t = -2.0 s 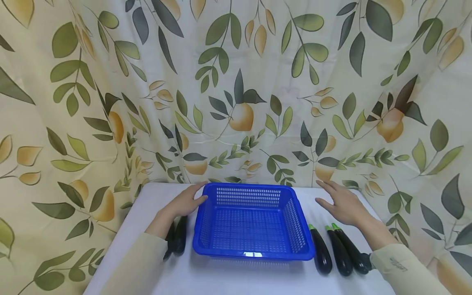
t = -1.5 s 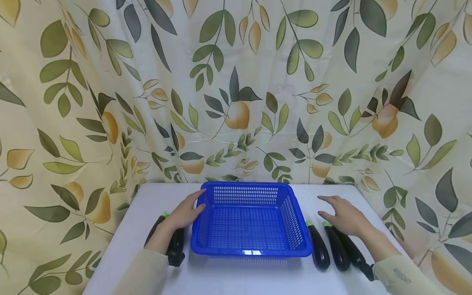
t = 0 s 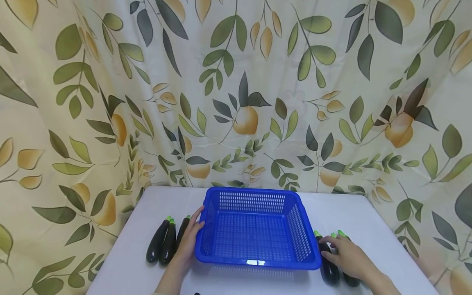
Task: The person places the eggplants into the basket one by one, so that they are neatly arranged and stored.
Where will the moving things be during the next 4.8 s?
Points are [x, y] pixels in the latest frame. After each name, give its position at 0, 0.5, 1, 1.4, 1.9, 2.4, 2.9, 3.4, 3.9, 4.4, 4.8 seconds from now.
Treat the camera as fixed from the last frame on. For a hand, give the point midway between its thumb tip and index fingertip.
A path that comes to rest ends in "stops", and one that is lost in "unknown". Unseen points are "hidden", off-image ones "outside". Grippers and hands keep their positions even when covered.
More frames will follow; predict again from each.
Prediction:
dark eggplant with green stem: [327, 260] [327, 258] [326, 257] [327, 249] [329, 235] [329, 224] [326, 221] [317, 218] [308, 216] [300, 217] [296, 218]
right hand: [327, 247] [326, 248] [324, 245] [325, 240] [328, 228] [328, 218] [324, 212] [315, 210] [306, 208] [299, 208] [296, 210]

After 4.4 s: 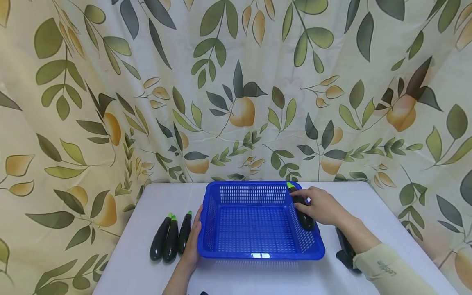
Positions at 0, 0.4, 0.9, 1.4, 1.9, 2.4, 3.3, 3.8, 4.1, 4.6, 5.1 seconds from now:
dark eggplant with green stem: [302, 209] [298, 210] [295, 212] [293, 214] [290, 219] [288, 222] [288, 225] stops
right hand: [300, 200] [297, 201] [295, 203] [292, 206] [289, 211] [287, 216] [287, 219] stops

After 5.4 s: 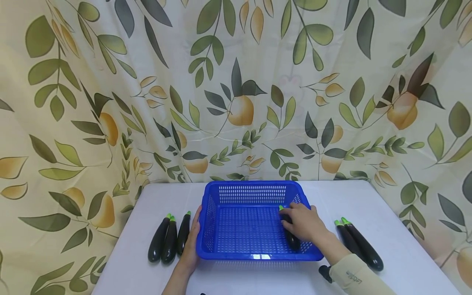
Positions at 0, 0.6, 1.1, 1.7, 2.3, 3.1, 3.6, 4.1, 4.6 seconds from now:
right hand: [289, 217] [292, 210] [299, 202] [314, 200] [330, 206] [345, 226] [350, 233] stops

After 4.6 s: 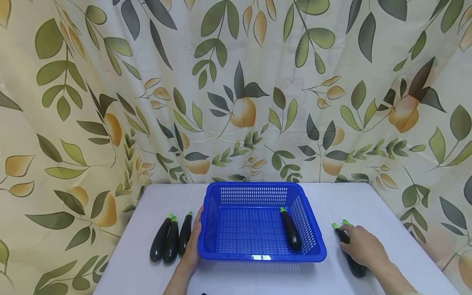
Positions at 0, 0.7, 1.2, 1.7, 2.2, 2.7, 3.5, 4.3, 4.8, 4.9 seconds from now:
dark eggplant with green stem: [350, 250] [346, 248] [344, 247] [341, 246] [339, 241] [337, 233] [334, 220] [319, 213] [306, 213] [304, 213]
right hand: [349, 238] [348, 234] [345, 233] [342, 232] [340, 227] [338, 219] [333, 207] [319, 200] [306, 202] [303, 202]

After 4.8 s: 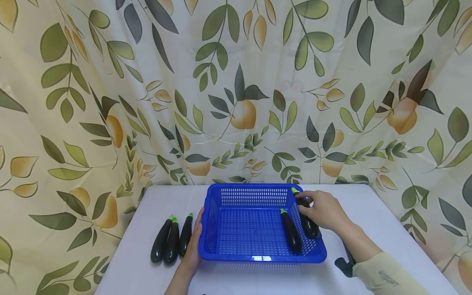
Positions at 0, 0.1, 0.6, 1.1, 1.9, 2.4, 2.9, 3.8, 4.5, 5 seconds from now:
dark eggplant with green stem: [306, 214] [304, 214] [296, 215] [291, 217] [285, 220] [282, 222] [279, 225] [278, 228] stops
right hand: [306, 203] [303, 203] [296, 203] [291, 205] [286, 210] [283, 212] [279, 215] [279, 218] stops

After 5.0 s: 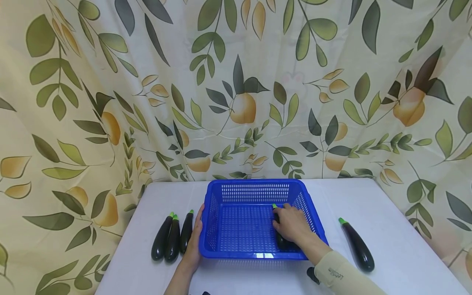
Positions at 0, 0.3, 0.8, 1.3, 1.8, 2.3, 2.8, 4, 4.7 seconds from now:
right hand: [282, 216] [282, 216] [282, 215] [283, 214] [283, 213] [285, 211] [293, 208] [321, 202] [337, 206]

